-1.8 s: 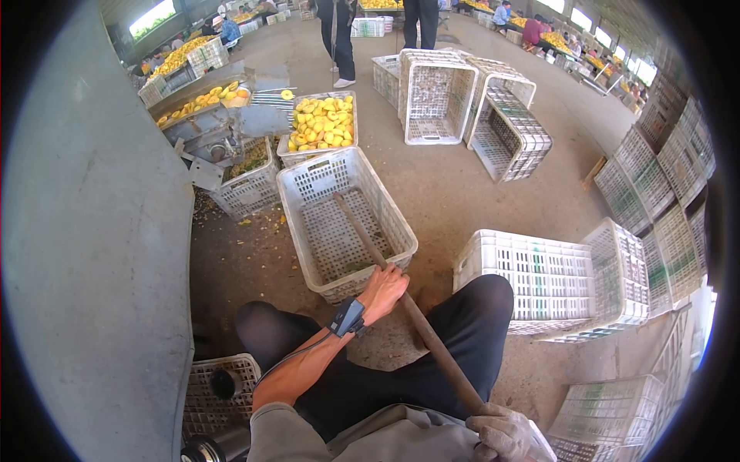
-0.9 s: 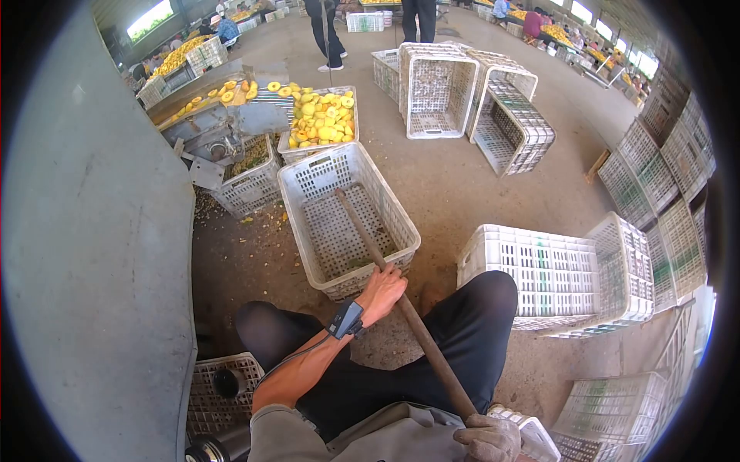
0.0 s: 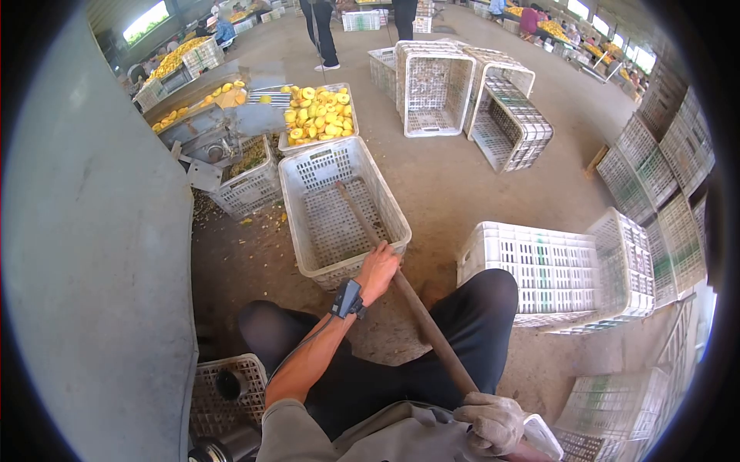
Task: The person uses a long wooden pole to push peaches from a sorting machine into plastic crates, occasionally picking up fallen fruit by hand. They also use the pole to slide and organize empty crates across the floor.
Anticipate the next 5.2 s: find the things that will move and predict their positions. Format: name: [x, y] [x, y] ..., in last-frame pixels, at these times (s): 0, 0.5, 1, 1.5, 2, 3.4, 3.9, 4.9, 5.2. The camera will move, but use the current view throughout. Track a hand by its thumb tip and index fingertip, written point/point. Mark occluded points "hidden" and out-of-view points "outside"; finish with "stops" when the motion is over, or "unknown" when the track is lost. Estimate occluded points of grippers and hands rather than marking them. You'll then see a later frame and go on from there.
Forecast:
long wooden pole: [413, 300] [402, 249] [371, 167] [378, 154] [482, 208] [202, 206] [195, 229] [185, 228] [181, 237]
white plastic crate: [342, 210] [335, 183] [325, 139] [327, 136] [323, 127] stops
white plastic crate: [530, 274] [530, 274] [530, 274] [530, 274] [530, 274] [527, 269] [516, 271] [402, 211] [403, 214]
left hand: [390, 273]/[396, 265] [396, 246]/[400, 240] [388, 217]/[381, 189] [406, 234]/[398, 213] [427, 227]/[410, 181] [250, 203]/[254, 207] [231, 215]/[237, 220] [231, 218]/[238, 223] [225, 223]/[232, 228]
right hand: [463, 437]/[468, 424] [465, 334]/[456, 322] [398, 198]/[401, 187] [435, 184]/[434, 175] [603, 308]/[600, 281] [520, 241]/[528, 222] [519, 229]/[529, 229] [445, 274]/[437, 259] [434, 272]/[428, 273]

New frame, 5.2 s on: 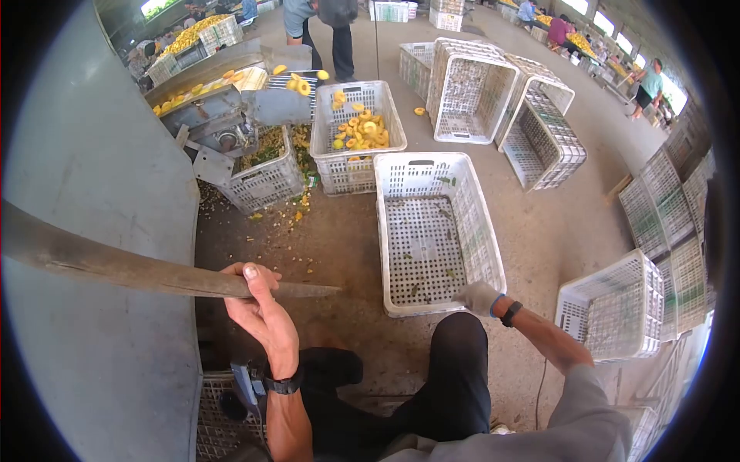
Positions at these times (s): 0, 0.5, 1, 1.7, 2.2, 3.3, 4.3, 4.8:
long wooden pole: [185, 281] [186, 301] [192, 296] [487, 304] [543, 335] [540, 352] [491, 314] [512, 332]
white plastic crate: [437, 233] [391, 238] [379, 229] stops
left hand: [247, 265]/[255, 269] [211, 281]/[235, 301] [228, 277]/[249, 297] [454, 316]/[444, 295] [486, 344]/[476, 334] [514, 338]/[509, 335] [505, 321]/[508, 321] [468, 295]/[475, 286]
right hand: [465, 301]/[458, 301] [426, 308]/[414, 308] [410, 303]/[396, 294] [504, 337]/[483, 217] [664, 290]/[642, 260] unknown

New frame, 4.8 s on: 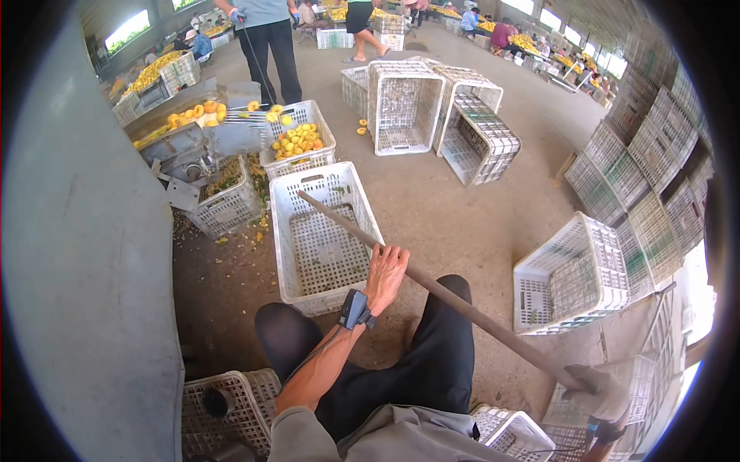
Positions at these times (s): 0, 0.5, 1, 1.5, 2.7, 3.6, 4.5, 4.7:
long wooden pole: [434, 286] [400, 305] [401, 297] [404, 283] [378, 138] [419, 200] [370, 148] [379, 157]
white plastic crate: [326, 237] [322, 222] stops
yellow peach half: [363, 121] [363, 121] [363, 121] [363, 121] [363, 121] [363, 121] [347, 113] [343, 110]
left hand: [398, 269]/[402, 260] [388, 297]/[393, 289] [395, 298]/[399, 290] [449, 324]/[454, 318] [386, 234]/[387, 226] [381, 210]/[378, 211] [369, 204]/[365, 205] [367, 202]/[364, 204]
right hand: [561, 405]/[567, 373] [460, 394]/[466, 367] [466, 383]/[471, 351] [493, 397]/[502, 373] [399, 165]/[398, 156] [485, 267]/[485, 251] [378, 167]/[383, 158] [401, 186]/[404, 179]

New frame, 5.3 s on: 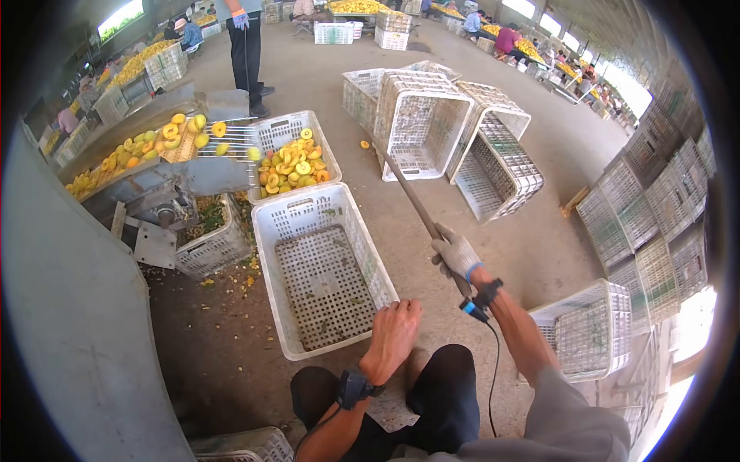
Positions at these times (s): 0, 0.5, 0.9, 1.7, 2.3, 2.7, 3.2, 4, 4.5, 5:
long wooden pole: [416, 203] [412, 197] [422, 192] [433, 193] [467, 258] [483, 344] [466, 318] [506, 308] [515, 307] [513, 297]
white plastic crate: [323, 270] [323, 270] [323, 270] [323, 269] [323, 270] [324, 269] [334, 270] [339, 269] stops
yellow peach half: [372, 191] [372, 191] [372, 191] [372, 191] [372, 191] [372, 191] [372, 191] [438, 209] [426, 210] [425, 218]
yellow peach half: [364, 144] [364, 144] [364, 144] [362, 153] [377, 187] [408, 253] [452, 250] stops
left hand: [419, 313]/[414, 313] [420, 313]/[414, 313] [419, 312]/[414, 311] [423, 314]/[416, 312] [419, 310]/[411, 311] [421, 305]/[411, 305] [424, 310]/[421, 304] [422, 315]/[417, 309] [434, 312]/[427, 310] [426, 315]/[419, 311]
right hand: [436, 243]/[439, 225] [450, 248]/[447, 228] [470, 233]/[459, 213] [483, 232]/[471, 214] [530, 326]/[522, 302] [578, 415]/[579, 405] [525, 392]/[527, 372] [575, 379]/[574, 358] [576, 393]/[580, 371] [572, 366]/[570, 343]

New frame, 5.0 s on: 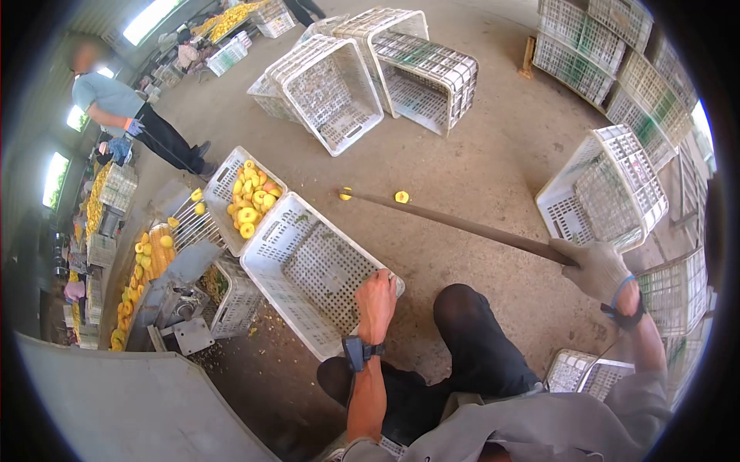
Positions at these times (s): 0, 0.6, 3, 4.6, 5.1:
long wooden pole: [462, 224] [503, 218] [432, 209] hidden hidden
yellow peach half: [345, 193] [392, 194] hidden hidden hidden
left hand: [394, 279]/[387, 278] [415, 248]/[409, 243] [374, 241]/[358, 233] unknown
right hand: [573, 272]/[560, 243] [591, 306]/[589, 285] [554, 337]/[559, 335] unknown

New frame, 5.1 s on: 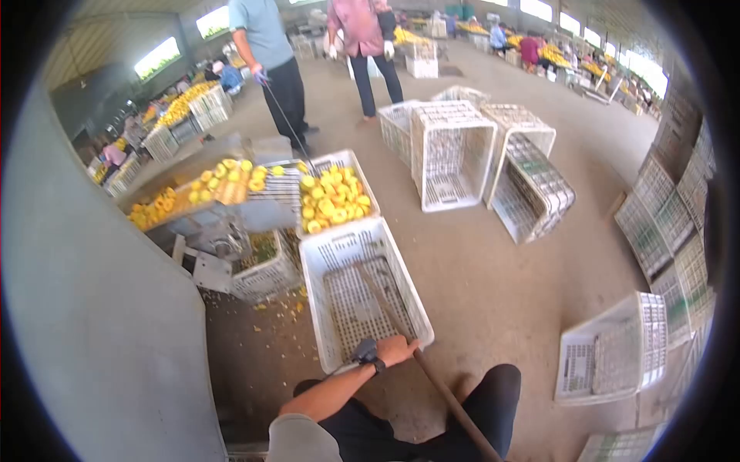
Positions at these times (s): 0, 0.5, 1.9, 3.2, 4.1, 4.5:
long wooden pole: hidden [426, 368] [424, 360] [421, 352] [419, 357] [410, 346]

